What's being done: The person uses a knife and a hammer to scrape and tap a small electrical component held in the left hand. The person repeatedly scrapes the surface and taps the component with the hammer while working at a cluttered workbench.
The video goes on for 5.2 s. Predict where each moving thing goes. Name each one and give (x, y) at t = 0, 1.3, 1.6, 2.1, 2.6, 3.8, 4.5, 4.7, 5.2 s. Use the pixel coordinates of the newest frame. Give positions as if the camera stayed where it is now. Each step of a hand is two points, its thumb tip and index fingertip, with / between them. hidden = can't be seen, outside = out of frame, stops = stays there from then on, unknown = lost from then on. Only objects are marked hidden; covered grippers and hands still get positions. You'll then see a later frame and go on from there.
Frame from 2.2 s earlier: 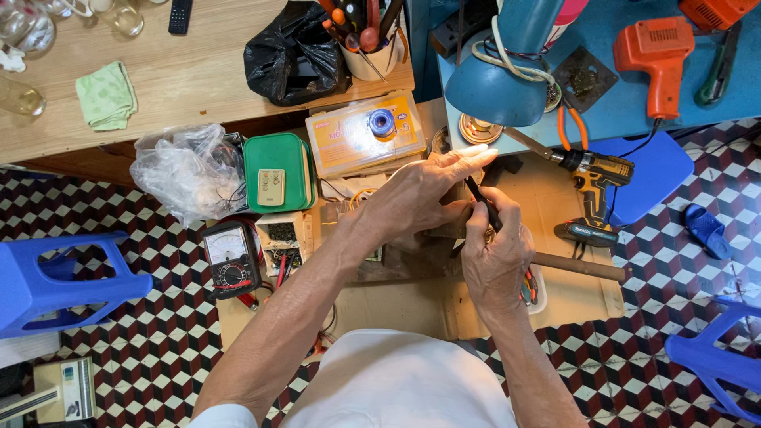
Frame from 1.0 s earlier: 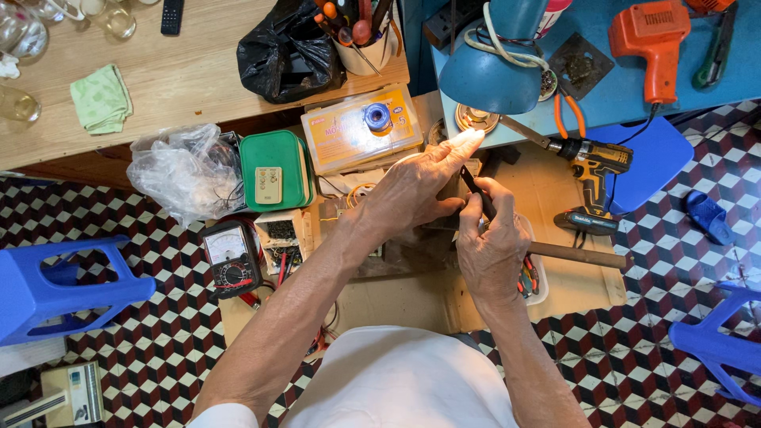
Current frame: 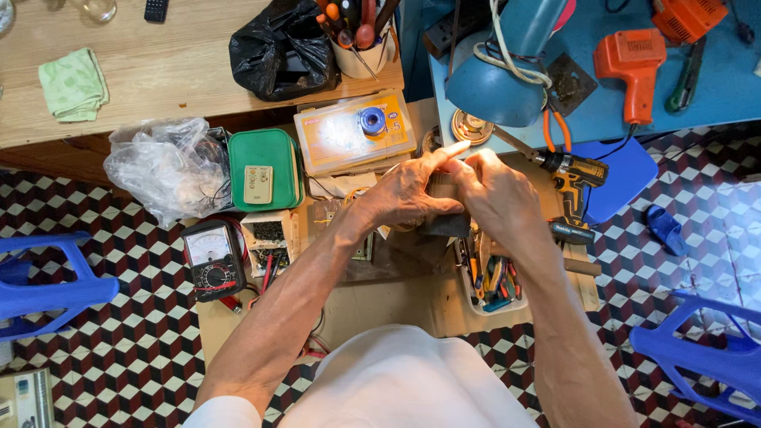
thin dark metal strip: hidden hidden hidden hidden (526, 151) (509, 192) (496, 198) (527, 187) (537, 221)
thin dark metal strip: hidden hidden hidden hidden hidden (493, 203) (455, 217) stops
left hand: (459, 212)/(468, 141) (452, 213)/(459, 150) (454, 214)/(460, 154) (452, 219)/(454, 159) (453, 215)/(442, 152) (429, 168)/(429, 157) (439, 213)/(437, 224) (444, 212)/(431, 231) (474, 166)/(484, 155)
right hand: (457, 166)/(470, 171) (458, 174)/(457, 165) (458, 181)/(456, 169) (459, 183)/(457, 172) (532, 158)/(540, 151) (528, 215)/(525, 204) (501, 223)/(495, 223) (532, 213)/(526, 214) (540, 219)/(540, 209)

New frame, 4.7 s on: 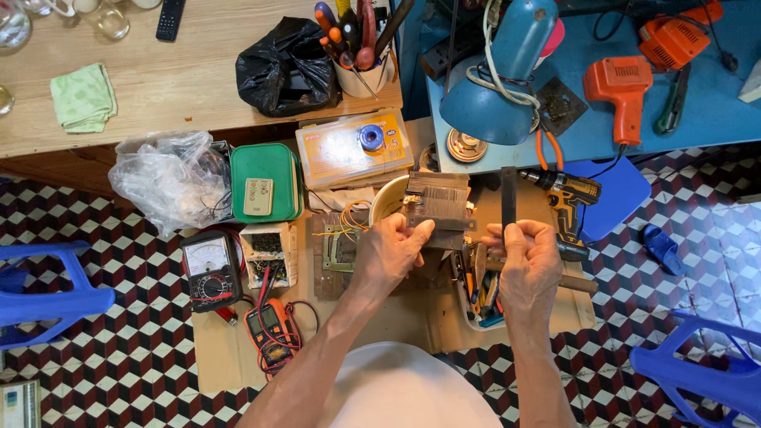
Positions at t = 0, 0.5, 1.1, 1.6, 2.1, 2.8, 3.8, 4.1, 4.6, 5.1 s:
small transformer with laminated core: (441, 214) (441, 214) (447, 232) (450, 223) (455, 210) (451, 218) (446, 218) (445, 217) (441, 216) (444, 211)
thin dark metal strip: (509, 201) (515, 235) (497, 211) (511, 220) (499, 213) (490, 215) (480, 216) (475, 214) (466, 205) hidden
left hand: (430, 224)/(418, 242) (457, 181)/(468, 170) (457, 219)/(490, 167) (462, 184)/(497, 179) (459, 235)/(449, 166) (440, 252)/(441, 179) (437, 255)/(436, 181) (436, 254)/(435, 180) (433, 255)/(436, 181) (443, 235)/(434, 164)
right hand: (513, 226)/(509, 227) (516, 232)/(517, 223) (492, 205)/(498, 216) (506, 217)/(510, 205) (498, 217)/(501, 204) (489, 219)/(492, 208) (480, 219)/(483, 209) (474, 218)/(478, 207) (465, 207)/(471, 197) (471, 180)/(479, 172)

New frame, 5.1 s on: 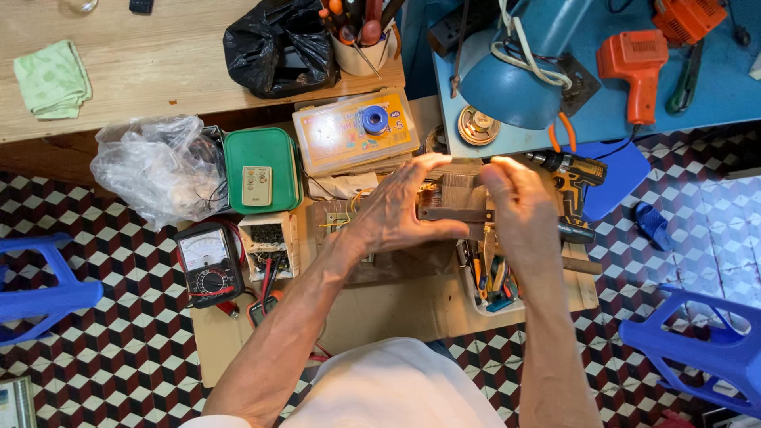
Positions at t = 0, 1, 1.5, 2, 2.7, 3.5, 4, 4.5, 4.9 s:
thin dark metal strip: (454, 215) (454, 215) (454, 215) (454, 215) (470, 219) (539, 224) (507, 216) (497, 211) (493, 210)
left hand: (458, 230)/(446, 155) (467, 194)/(478, 171) (467, 198)/(475, 178) (466, 196)/(468, 174) (442, 219)/(435, 218) (475, 215)/(462, 174) (473, 216)/(454, 181) (469, 215)/(449, 183) (467, 214)/(448, 182)
right hand: (487, 172)/(493, 162) (494, 169)/(486, 162) (479, 176)/(480, 168) (484, 178)/(493, 165) (500, 214)/(497, 217) (529, 220)/(530, 209) (495, 211)/(504, 201) (486, 208)/(495, 194) (482, 207)/(491, 192)

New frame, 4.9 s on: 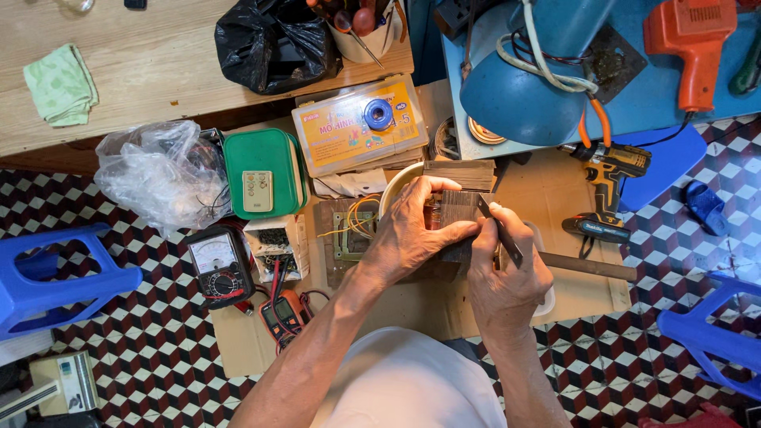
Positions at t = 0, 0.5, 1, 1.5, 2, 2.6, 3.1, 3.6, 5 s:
small transformer with laminated core: (457, 218) (453, 216) (443, 221) (447, 235) (452, 235) (470, 232) stops
thin dark metal strip: (499, 231) (488, 232) (483, 211) hidden hidden hidden hidden hidden hidden
stack of metal lamination strips: (460, 174) (460, 174) (460, 174) (460, 174) (460, 174) (460, 174) (449, 189) (451, 182) (544, 140)
left hand: (472, 229)/(453, 189) (467, 229)/(450, 188) (464, 229)/(450, 183) (466, 246)/(465, 198) (461, 249)/(460, 198) (410, 185)/(410, 167) (422, 210)/(438, 163) (429, 186)/(433, 168) (410, 194)/(398, 149)
right hand: (488, 224)/(499, 210) (483, 221)/(486, 214) (469, 207)/(483, 193) (482, 202)/(488, 176) (472, 197)/(484, 176) (517, 199)/(525, 174) (481, 206)/(473, 169) (473, 196)/(472, 178) (568, 148)/(571, 150)

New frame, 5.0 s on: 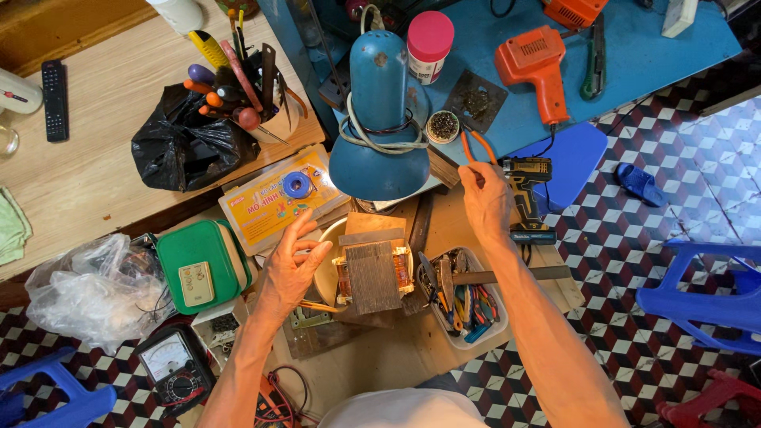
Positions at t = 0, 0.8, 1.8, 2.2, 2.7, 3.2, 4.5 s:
thin dark metal strip: hidden hidden hidden (463, 179) (458, 220) (361, 278) (461, 279)
left hand: (327, 247)/(309, 210) (327, 248)/(307, 215) (325, 248)/(307, 215) (323, 250)/(305, 218) (318, 252)/(319, 233) (356, 281)/(370, 282) (377, 271)/(379, 232)
right hand: (463, 170)/(469, 170) (462, 163)/(464, 162) (447, 182)/(452, 175) (455, 172)/(457, 172) (482, 253)/(480, 253) (386, 309)/(387, 301) (495, 279)/(500, 280)

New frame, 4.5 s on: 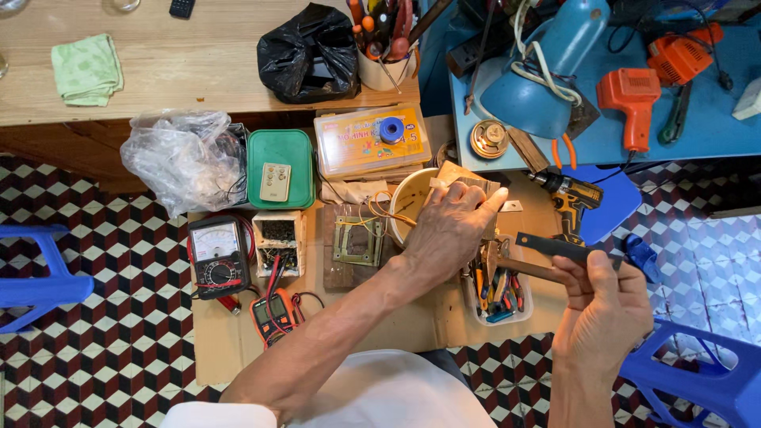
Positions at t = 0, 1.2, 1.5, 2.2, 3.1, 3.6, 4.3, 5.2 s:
thin dark metal strip: (561, 250) (548, 207) (533, 213) (511, 208) (497, 200) (486, 196) hidden hidden
left hand: (481, 223)/(500, 188) (477, 213)/(472, 199) (477, 211)/(471, 199) (475, 208)/(471, 198) (475, 204)/(473, 196) (476, 206)/(473, 193) (467, 203)/(481, 194) (482, 216)/(482, 200)
right hand: (599, 255)/(601, 257) (560, 207)/(566, 196) (537, 217)/(549, 211) (512, 210)/(524, 205) (504, 216)/(506, 205) (499, 205)/(499, 196) (497, 191)/(493, 176) (521, 273)/(527, 252)

